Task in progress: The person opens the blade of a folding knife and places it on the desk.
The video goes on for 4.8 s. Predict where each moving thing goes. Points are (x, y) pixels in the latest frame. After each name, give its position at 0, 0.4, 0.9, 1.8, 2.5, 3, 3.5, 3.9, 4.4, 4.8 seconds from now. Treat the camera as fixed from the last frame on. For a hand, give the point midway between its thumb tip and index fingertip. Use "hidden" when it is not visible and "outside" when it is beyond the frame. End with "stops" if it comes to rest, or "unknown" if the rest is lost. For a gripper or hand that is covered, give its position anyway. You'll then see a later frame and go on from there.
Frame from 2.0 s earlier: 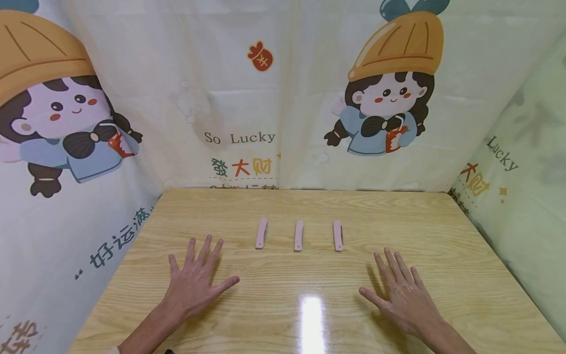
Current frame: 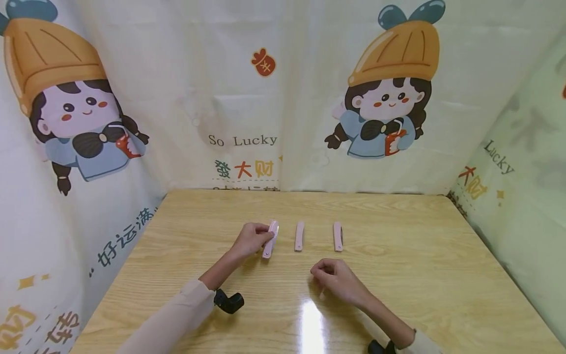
pink folding knife: (271, 239) (289, 258) (297, 272) (298, 274) (299, 274) (306, 287) (305, 290) (303, 289) (300, 286) (298, 282)
left hand: (272, 234) (292, 253) (301, 268) (300, 268) (296, 263) (300, 284) (298, 289) (293, 292) stops
right hand: (312, 275) (306, 264) (302, 269) (302, 273) (308, 272) (308, 273) (309, 270) (314, 266) (317, 260) (320, 258)

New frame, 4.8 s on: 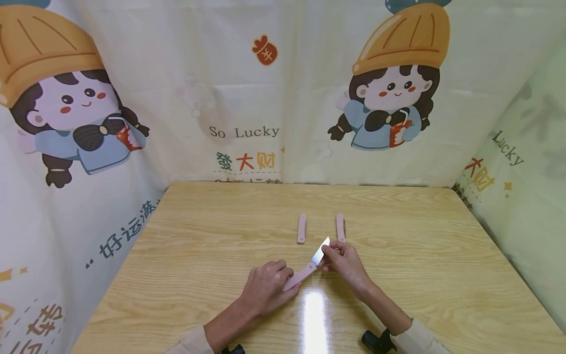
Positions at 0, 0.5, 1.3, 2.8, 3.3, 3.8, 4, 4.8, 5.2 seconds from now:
pink folding knife: (301, 275) (301, 273) (290, 248) (275, 225) stops
left hand: (294, 285) (294, 283) (283, 258) (272, 231) (280, 216) (302, 226) (305, 225) (304, 225) (310, 236)
right hand: (322, 252) (325, 252) (319, 250) (316, 260) (316, 259) (313, 262) (312, 264) (314, 258) (318, 252)

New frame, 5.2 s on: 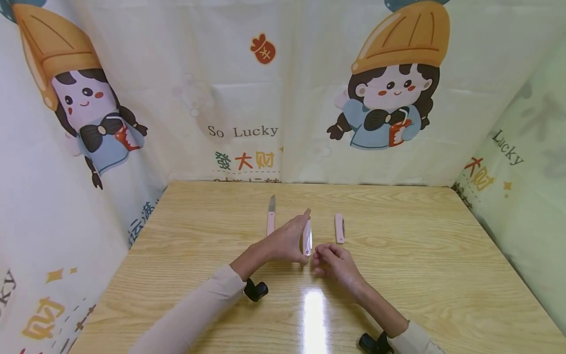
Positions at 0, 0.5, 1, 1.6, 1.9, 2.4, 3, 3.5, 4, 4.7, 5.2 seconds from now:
pink folding knife: (307, 237) (311, 255) (312, 260) (310, 259) (310, 259) (308, 260) (308, 261) (304, 261) (307, 272) (307, 277) (302, 275)
left hand: (309, 236) (314, 255) (314, 260) (315, 257) (311, 250) (311, 253) (309, 254) (304, 256) (305, 267) (301, 276) (294, 279)

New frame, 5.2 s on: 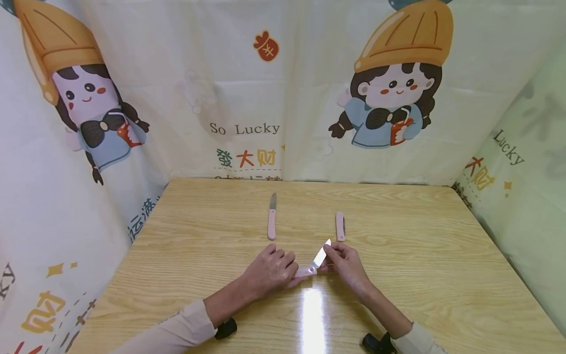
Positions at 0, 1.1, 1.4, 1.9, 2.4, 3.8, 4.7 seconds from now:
pink folding knife: (303, 272) (307, 262) (309, 246) (303, 233) (300, 225) stops
left hand: (295, 277) (296, 269) (300, 255) (305, 239) (300, 230) (305, 249) (313, 269)
right hand: (323, 253) (331, 246) (337, 240) (328, 252) (322, 259) (337, 231) (339, 227)

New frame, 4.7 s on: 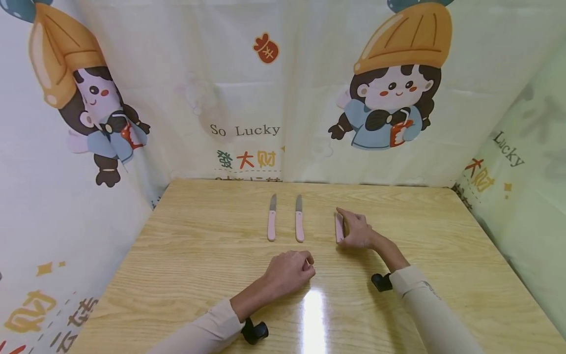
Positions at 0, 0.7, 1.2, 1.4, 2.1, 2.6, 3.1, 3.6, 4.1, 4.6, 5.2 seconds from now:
pink folding knife: (339, 227) (332, 237) (325, 249) (321, 252) (320, 252) (320, 253) (317, 252) (314, 252) (312, 251) (317, 262) (316, 262)
left hand: (312, 270) (314, 263) (320, 254) (322, 254) (320, 253) (320, 254) (316, 254) (314, 254) (309, 247) (316, 262) (312, 262)
right hand: (339, 228) (332, 237) (323, 250) (318, 254) (328, 238) (324, 248) (324, 247) (319, 249) (322, 249) (321, 249) (327, 248)

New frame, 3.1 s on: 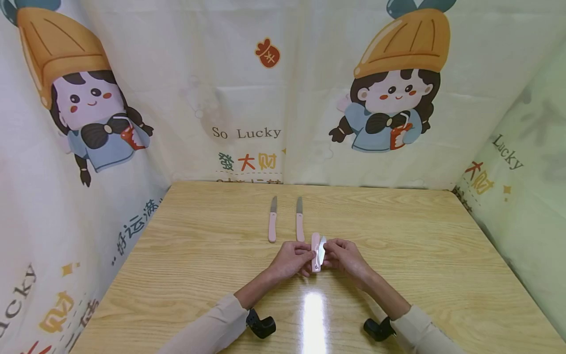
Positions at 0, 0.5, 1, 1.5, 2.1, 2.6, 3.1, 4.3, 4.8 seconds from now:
pink folding knife: (317, 253) (314, 253) (312, 251) (317, 262) (316, 262) (310, 259) (307, 257) (313, 254) (323, 242)
left hand: (316, 254) (314, 255) (310, 248) (316, 263) (312, 263) (306, 262) (304, 259) (316, 256) (314, 257)
right hand: (324, 248) (319, 250) (322, 250) (321, 250) (327, 249) (334, 246) (336, 246) (318, 246) (326, 235)

